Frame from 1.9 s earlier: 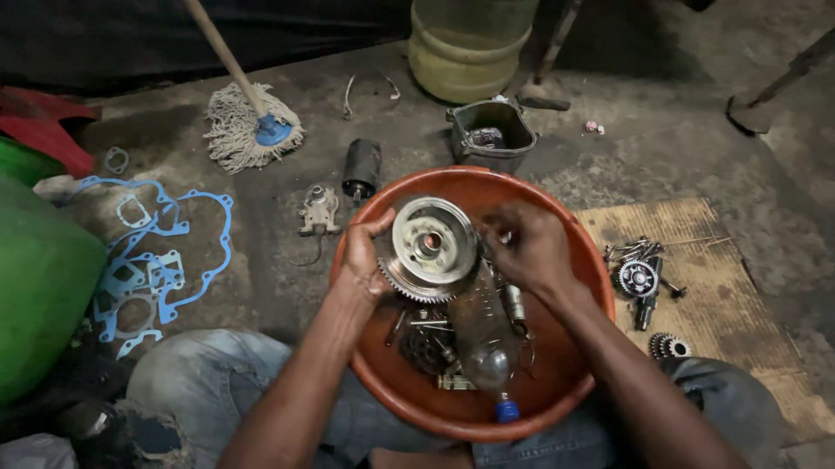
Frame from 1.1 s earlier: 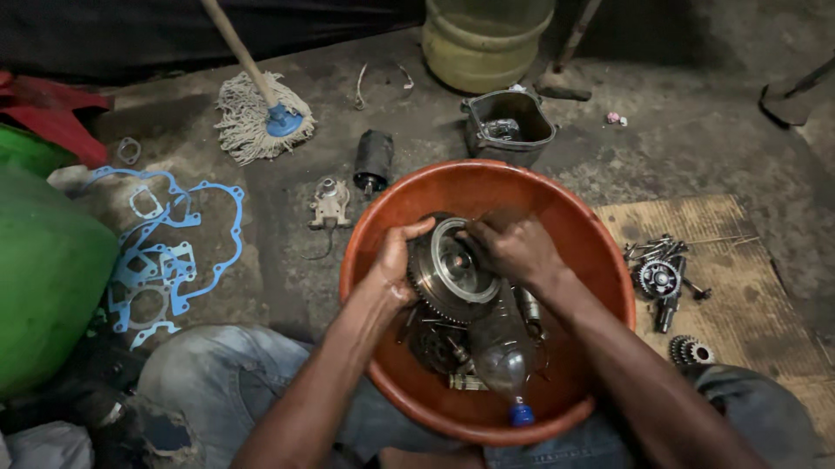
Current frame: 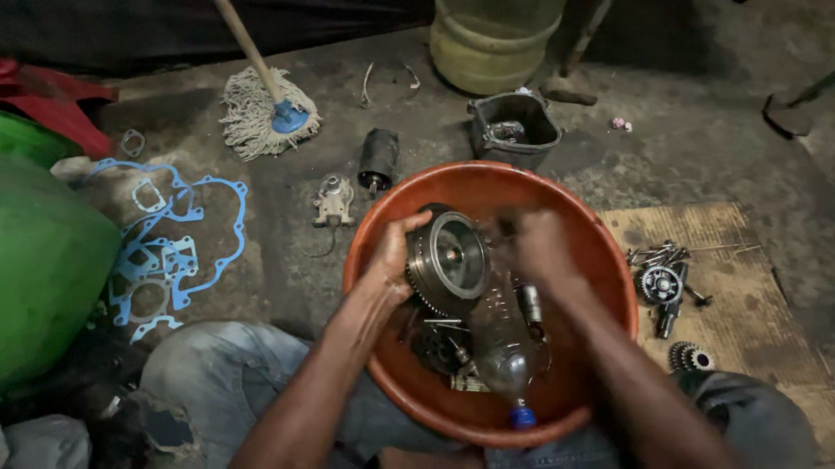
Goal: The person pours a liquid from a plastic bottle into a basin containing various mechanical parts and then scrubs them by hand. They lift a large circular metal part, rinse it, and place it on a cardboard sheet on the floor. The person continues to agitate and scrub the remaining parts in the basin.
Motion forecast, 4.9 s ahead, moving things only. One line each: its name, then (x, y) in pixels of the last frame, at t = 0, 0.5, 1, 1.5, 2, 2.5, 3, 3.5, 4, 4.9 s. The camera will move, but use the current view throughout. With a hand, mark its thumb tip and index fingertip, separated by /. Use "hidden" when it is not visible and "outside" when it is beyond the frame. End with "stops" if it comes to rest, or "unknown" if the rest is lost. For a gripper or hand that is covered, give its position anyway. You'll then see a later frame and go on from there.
large toothed metal flywheel: (447, 261) (427, 253) (437, 254) (444, 252) (443, 250) (446, 247) (448, 244) (446, 257) (445, 245) (460, 213)
clear plastic bottle with blue cap: (501, 339) (494, 332) (596, 176) (587, 180) (583, 174) (608, 164) (605, 164) (559, 179) (582, 167) (559, 232)
small worn brush with metal ferrule: (502, 232) (516, 245) stops
left hand: (427, 212)/(448, 225) (391, 208)/(412, 205) (404, 215)/(430, 218) (400, 221)/(436, 221) (403, 213)/(434, 212) (412, 216)/(440, 212) (413, 220)/(443, 213) (413, 210)/(450, 208) (428, 217)/(452, 220) (471, 244)/(460, 190)
right hand: (492, 230)/(498, 220) (500, 297)/(503, 303) (561, 210)/(585, 165) (548, 196)/(575, 180) (552, 203)/(588, 175) (602, 190)/(639, 161) (589, 189)/(614, 149) (527, 203)/(548, 168) (555, 192)/(578, 155) (578, 190)/(554, 206)

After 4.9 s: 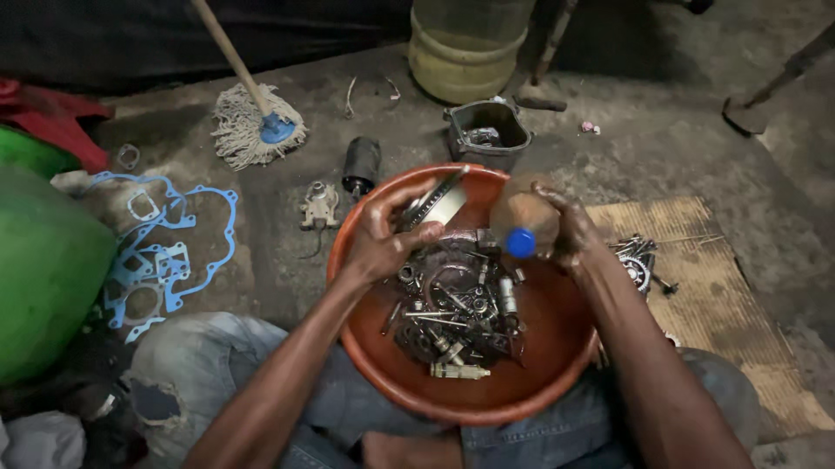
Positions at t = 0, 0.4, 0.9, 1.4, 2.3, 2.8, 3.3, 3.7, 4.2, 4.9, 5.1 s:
large toothed metal flywheel: (431, 205) (435, 226) (446, 223) (482, 204) (672, 226) (666, 220) (729, 236) stops
clear plastic bottle with blue cap: (526, 221) (511, 246) (527, 236) (678, 165) (829, 193) outside outside outside stops
splined steel shaft: (637, 282) (637, 282) (637, 282) (637, 282) (637, 282) (637, 282) (637, 282) (637, 282) (676, 291) (669, 301) (669, 301)
bunch of small steel bolts: (633, 246) (633, 246) (633, 246) (633, 246) (633, 246) (633, 246) (695, 230) (679, 232) (689, 240) (665, 237) (665, 231)
left hand: (440, 231)/(431, 183) (446, 252)/(436, 204) (450, 254)/(433, 208) (448, 177)/(457, 168) (653, 186)/(673, 194) (647, 192)/(627, 188) (669, 252)/(658, 218) (643, 257)/(649, 226) (641, 250)/(646, 227) (645, 237)/(647, 235) (653, 226)/(647, 227)
right hand: (541, 182)/(524, 201) (515, 213)/(501, 228) (525, 207)/(514, 221) (666, 140)/(641, 150) (823, 208)/(781, 204) outside/(809, 209) outside (740, 238)/(728, 246) (669, 261)/(687, 266) (738, 240)/(751, 254) (760, 255)/(765, 269)

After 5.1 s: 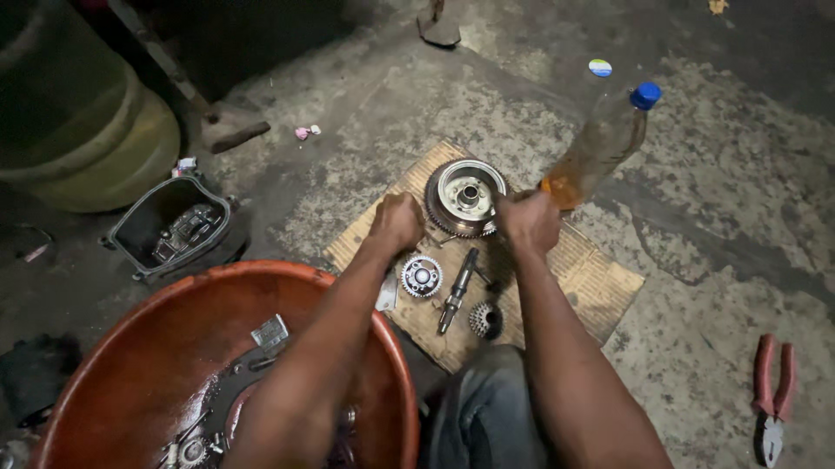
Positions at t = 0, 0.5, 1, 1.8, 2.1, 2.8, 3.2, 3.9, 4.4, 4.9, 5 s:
bunch of small steel bolts: (415, 229) (477, 188) (468, 189) stops
left hand: (416, 216)/(414, 217) (462, 183)/(455, 174) (422, 236)/(409, 214) (416, 228)/(417, 225) (431, 195)/(419, 187) (421, 232)/(399, 214) (396, 238)/(393, 222) (398, 227)/(378, 214) (405, 234)/(395, 223) (411, 219)/(396, 210) (431, 199)/(418, 195)
right hand: (500, 198)/(514, 204) (503, 204)/(516, 208) (491, 197)/(506, 202) (474, 208)/(490, 212) (507, 192)/(514, 206) (457, 256)/(464, 246) (485, 199)/(495, 192) (407, 212)/(414, 210) (486, 187)/(494, 183) (493, 196)/(492, 189) (503, 184)/(512, 180)

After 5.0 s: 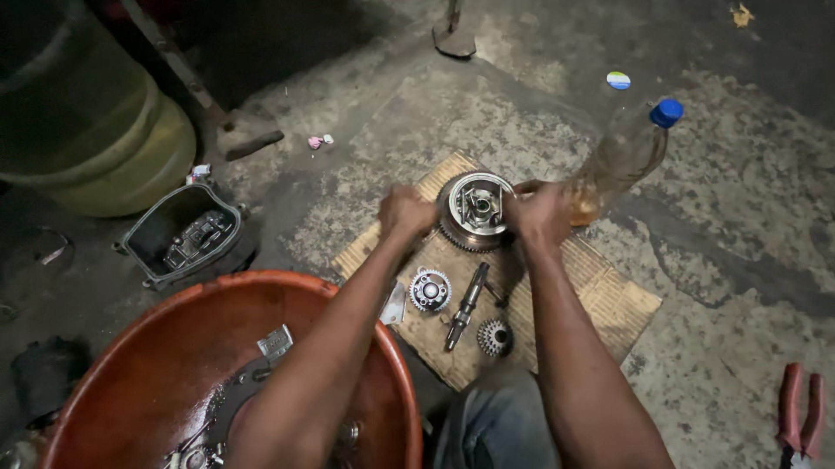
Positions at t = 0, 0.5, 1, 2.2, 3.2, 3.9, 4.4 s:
orange plastic basin: (231, 412) (231, 412) (231, 412) (231, 412) (231, 412) (277, 464) outside
small worn brush with metal ferrule: (274, 343) (274, 343) (274, 343) (274, 343) (274, 343) (249, 392) (239, 402)
left hand: (435, 211)/(422, 206) (430, 201)/(417, 205) (404, 219)/(398, 220) (421, 248)/(427, 247) (296, 286)/(298, 270) (137, 400)/(140, 360) (81, 458)/(95, 410)
right hand: (509, 197)/(518, 192) (485, 211)/(484, 200) (475, 213)/(488, 202) (480, 196)/(484, 192) (447, 204)/(449, 194) (314, 368)/(290, 333) (286, 392)/(288, 367)

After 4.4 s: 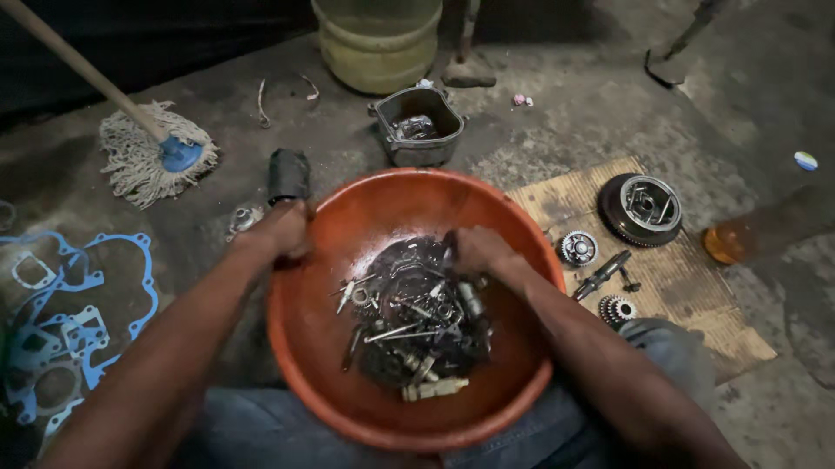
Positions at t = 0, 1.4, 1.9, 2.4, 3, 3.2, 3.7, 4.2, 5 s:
clear plastic bottle with blue cap: (770, 224) (770, 224) (770, 224) (770, 224) (781, 199) (783, 203) (807, 214) (757, 175) (483, 181)
small worn brush with metal ferrule: (450, 248) (432, 259) (410, 280) (433, 277) stops
handful of small steel pins and rocker parts: (352, 290) (341, 297) (320, 290) (351, 270) (416, 223) (427, 230) (450, 238) (410, 256) (357, 272)
left hand: (299, 241)/(309, 215) (368, 279)/(368, 277) (364, 254)/(372, 253) (384, 238)/(386, 248) (418, 189)/(414, 200) (415, 200)/(412, 210) (422, 213)/(421, 225) (393, 222)/(402, 223) (385, 238)/(395, 232)
right hand: (448, 266)/(449, 251) (442, 268)/(436, 254) (422, 291)/(420, 284) (609, 143)/(615, 144) (725, 216)/(719, 214) (746, 214)/(742, 211) (779, 200)/(781, 192) (730, 160)/(740, 139) (476, 217)/(487, 175)

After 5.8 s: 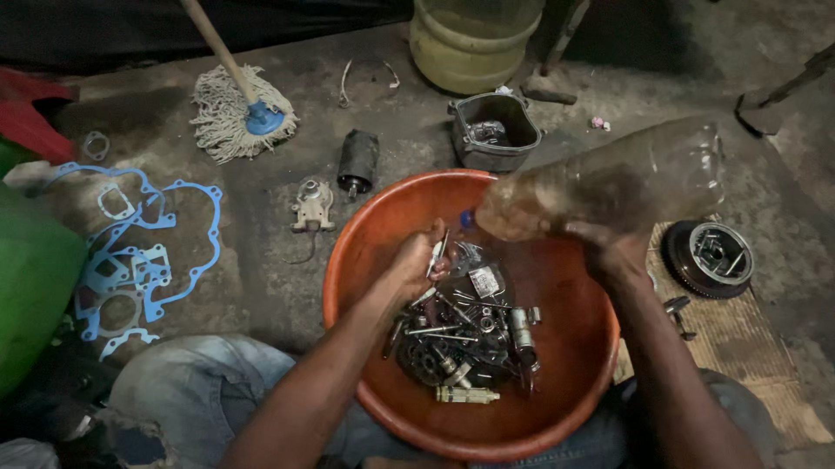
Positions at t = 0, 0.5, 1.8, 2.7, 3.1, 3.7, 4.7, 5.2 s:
clear plastic bottle with blue cap: (598, 182) (600, 189) (786, 220) (668, 171) (731, 163) stops
handful of small steel pins and rocker parts: (437, 253) (435, 253) (467, 198) (447, 235) (447, 220) (641, 225) (647, 259) (647, 259)
left hand: (437, 219)/(455, 238) (435, 222)/(447, 234) (466, 205)/(460, 201) (442, 253)/(430, 239) (444, 239)/(432, 221) (627, 230)/(627, 218) (479, 273)/(485, 257) (455, 337)/(462, 319)
right hand: (568, 224)/(600, 179) (569, 229)/(590, 186) (619, 195)/(605, 187) (640, 153)/(589, 171) (660, 170)/(637, 189) (695, 194)/(707, 201) (535, 289)/(513, 257) (534, 319)/(539, 305)

